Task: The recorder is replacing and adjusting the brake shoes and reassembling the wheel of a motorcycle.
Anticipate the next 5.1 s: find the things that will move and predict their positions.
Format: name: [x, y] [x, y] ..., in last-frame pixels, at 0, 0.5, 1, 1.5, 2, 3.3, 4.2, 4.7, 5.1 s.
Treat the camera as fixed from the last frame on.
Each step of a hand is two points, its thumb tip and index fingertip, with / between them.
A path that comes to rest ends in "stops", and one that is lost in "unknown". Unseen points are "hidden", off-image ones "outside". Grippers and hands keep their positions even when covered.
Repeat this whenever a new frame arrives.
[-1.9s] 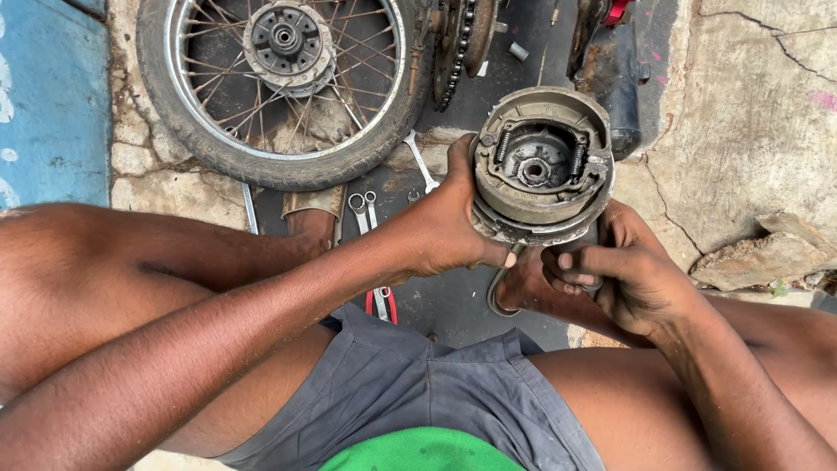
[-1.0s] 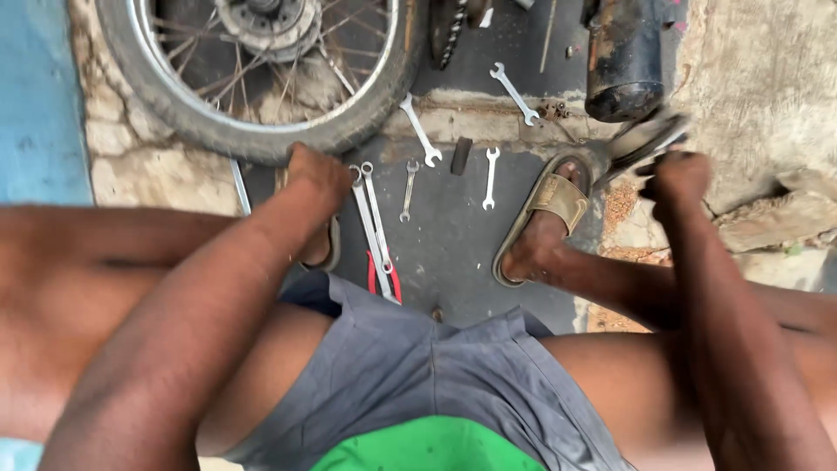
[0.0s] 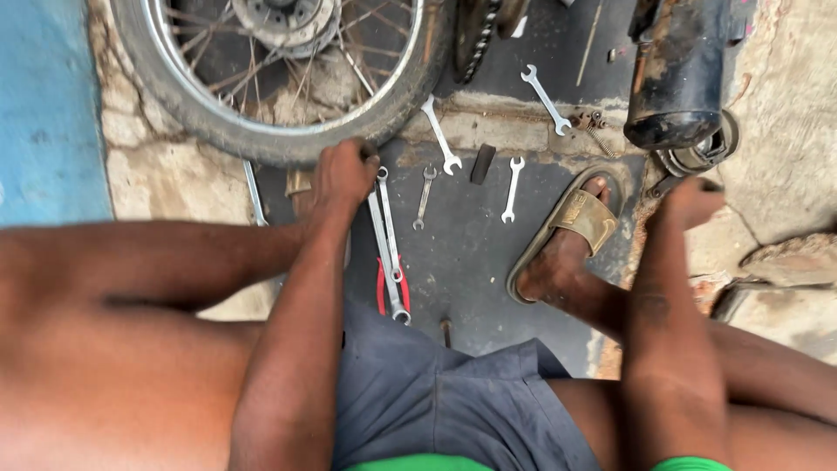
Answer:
spoked motorcycle wheel with tyre: [281, 24] outside outside [239, 8] outside [70, 52] [139, 81] [164, 89] [159, 71]
dark piece of sandpaper: [483, 164] [483, 164] [483, 164] [483, 164] [470, 165] [350, 110] [410, 75] [407, 74] [429, 71]
left hand: [372, 160]/[368, 153] [366, 131]/[332, 97] [376, 159]/[344, 103] [370, 158]/[346, 98] [371, 154]/[346, 98] [86, 197]/[187, 129] [151, 186]/[199, 78] [248, 101]/[191, 47] [98, 164]/[124, 40]
right hand: [686, 183]/[690, 187] [515, 168]/[529, 161] [549, 199]/[603, 176] [523, 198]/[555, 175] [460, 179]/[478, 157] [329, 102]/[336, 99] [389, 66]/[390, 67] [395, 74]/[395, 75] [410, 69]/[408, 73]

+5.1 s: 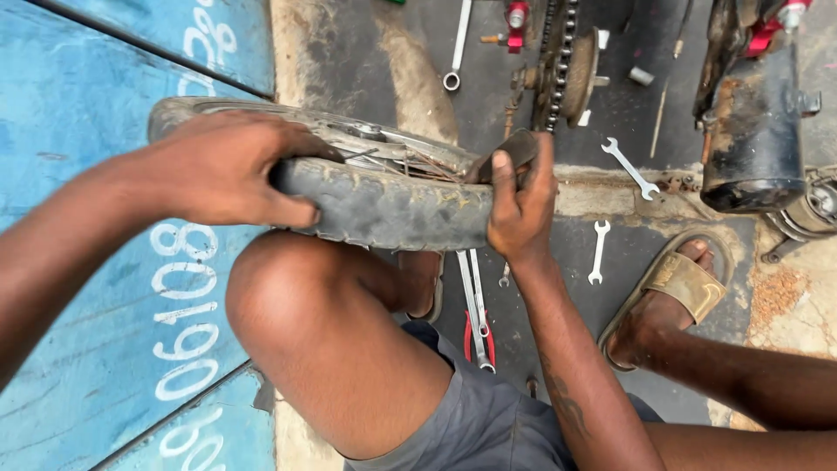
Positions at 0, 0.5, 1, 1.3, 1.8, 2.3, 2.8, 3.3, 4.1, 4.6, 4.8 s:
spoked motorcycle wheel with tyre: [353, 181] [358, 174] [368, 168] [355, 175] [369, 192] [465, 223] [582, 270] [549, 197] [578, 198] [619, 197] [604, 190]
dark piece of sandpaper: [515, 152] [532, 144] [594, 185] [660, 229] [670, 233] [677, 235] outside outside outside outside [829, 283]
left hand: [309, 229]/[323, 155] [338, 204]/[356, 97] [378, 126]/[398, 64] [419, 93]/[436, 37] [407, 21]/[441, 46] [384, 272]/[390, 124] [456, 297]/[483, 167] [513, 203]/[505, 50] [453, 220]/[439, 89] [505, 180]/[499, 70] [496, 130]/[504, 28]
right hand: [499, 153]/[498, 155] [517, 147]/[519, 142] [676, 177]/[612, 160] [752, 210]/[652, 231] [466, 202]/[468, 163] [669, 225]/[646, 204] outside outside outside outside outside

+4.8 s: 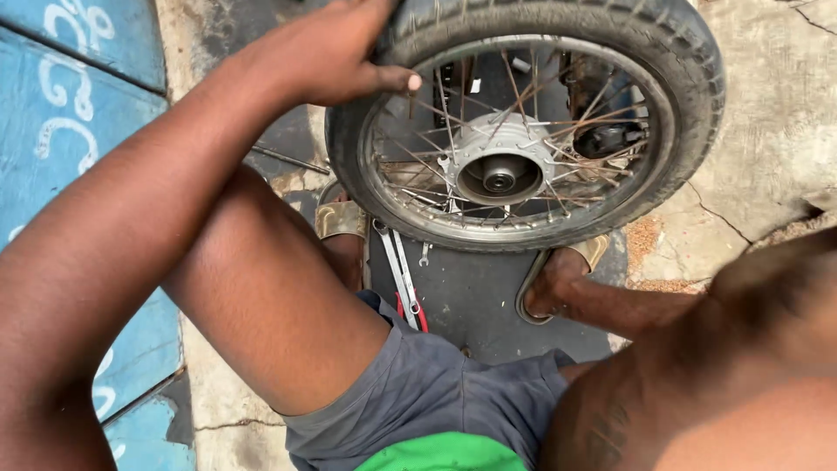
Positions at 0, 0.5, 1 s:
dark piece of sandpaper: [680, 204] [493, 267] [512, 215]
left hand: [410, 89]/outside [340, 138]/[326, 62] [478, 66]/outside
right hand: [765, 192]/[785, 165] [481, 274]/[498, 250] [512, 233]/[515, 214]

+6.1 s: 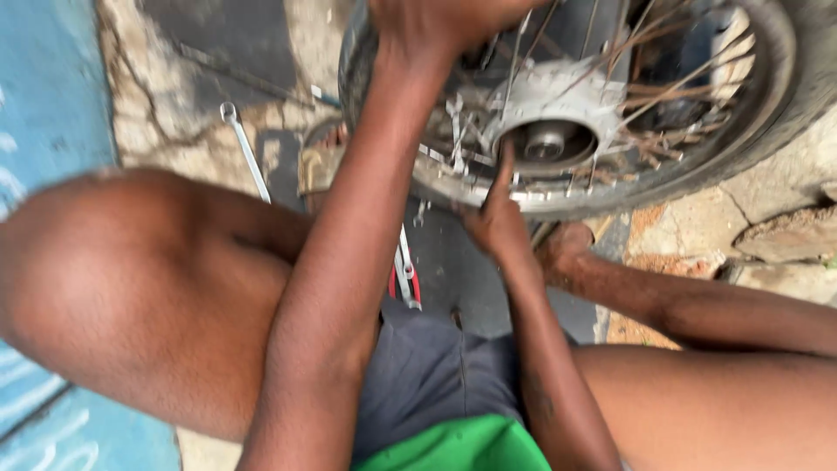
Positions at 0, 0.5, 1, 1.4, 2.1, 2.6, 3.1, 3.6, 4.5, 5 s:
spoked motorcycle wheel with tyre: hidden hidden [584, 117] [600, 128] [615, 127] [625, 120] [594, 138] [594, 125] [571, 128] [579, 121]
dark piece of sandpaper: hidden [541, 133] hidden hidden [517, 141] [515, 142] [514, 143] [513, 144] [505, 147] [520, 139]
right hand: [474, 158]/[507, 134] [524, 145]/[531, 173] [458, 178]/[518, 137] [502, 161]/[523, 157] [496, 156]/[505, 148] [450, 174]/[510, 132] [454, 175]/[495, 145] [460, 164]/[513, 138] [463, 172]/[514, 138] [513, 140]/[502, 135]

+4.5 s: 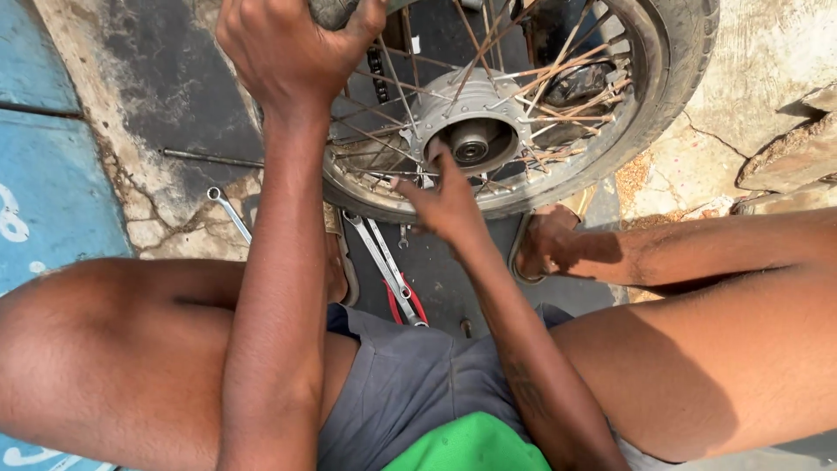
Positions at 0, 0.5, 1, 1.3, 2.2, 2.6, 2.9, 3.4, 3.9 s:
spoked motorcycle wheel with tyre: [473, 118] [473, 110] [477, 99] stops
dark piece of sandpaper: [437, 149] [445, 138] [438, 145] [437, 146] [439, 139] [439, 136] [441, 132] [443, 138] [462, 129]
left hand: outside/[313, 12] outside outside outside outside outside outside outside/[313, 7] outside/[313, 10]
right hand: [402, 185]/[446, 137] [433, 142]/[432, 138] [430, 146]/[435, 146] [406, 164]/[431, 147] [414, 141]/[418, 149] [426, 132]/[420, 126] [426, 126]/[424, 125] [405, 154]/[446, 131] [442, 131]/[455, 146]

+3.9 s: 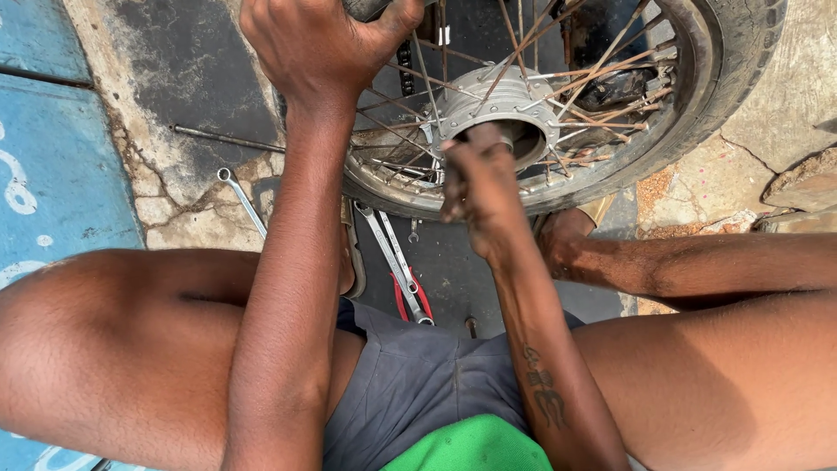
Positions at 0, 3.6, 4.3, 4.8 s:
spoked motorcycle wheel with tyre: [501, 111] [469, 115] [494, 110] [494, 110]
dark piece of sandpaper: [483, 136] [489, 165] [521, 153] [518, 178]
left hand: outside/[342, 3] [459, 129]/[452, 88] [488, 201]/[490, 175] [453, 191]/[461, 170]
right hand: [463, 136]/[474, 152] [483, 187]/[496, 145] [548, 179]/[522, 150] [547, 203]/[523, 179]

